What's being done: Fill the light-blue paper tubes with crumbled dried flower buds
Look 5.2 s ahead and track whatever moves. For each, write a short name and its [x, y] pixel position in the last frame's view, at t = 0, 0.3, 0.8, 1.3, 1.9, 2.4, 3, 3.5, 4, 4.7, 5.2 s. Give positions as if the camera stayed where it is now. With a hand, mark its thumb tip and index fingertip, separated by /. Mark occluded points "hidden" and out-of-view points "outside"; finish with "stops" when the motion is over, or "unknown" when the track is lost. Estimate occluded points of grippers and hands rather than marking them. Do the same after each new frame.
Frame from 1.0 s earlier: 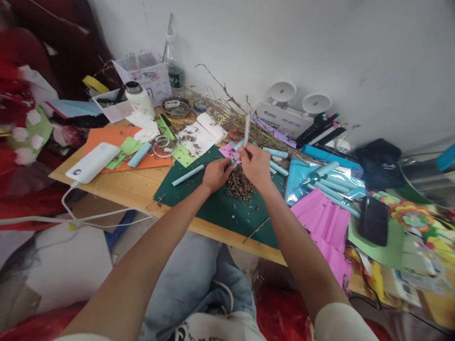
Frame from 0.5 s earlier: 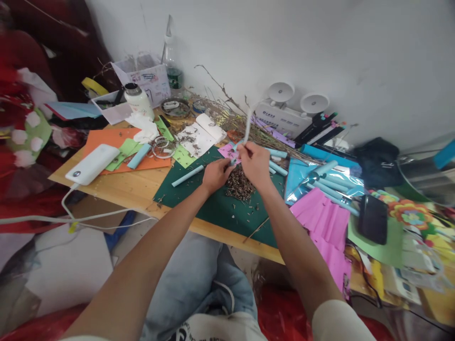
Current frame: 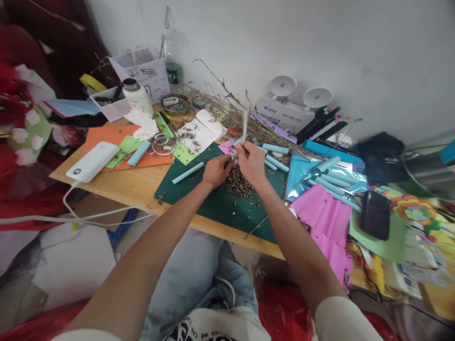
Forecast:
thin pale-blue tamping stick: [244, 135] [253, 137] [244, 136] [241, 135] [241, 135] [245, 136] [246, 137] [241, 137] [293, 153] [267, 210] [267, 210]
right hand: [240, 144]/[240, 155] [240, 144]/[240, 155] [239, 144]/[241, 155] [238, 144]/[241, 156] [239, 142]/[241, 155] [240, 143]/[240, 154] [241, 144]/[242, 156] [239, 145]/[240, 156] [285, 154]/[278, 164] [261, 178]/[258, 174] [262, 175]/[258, 174]

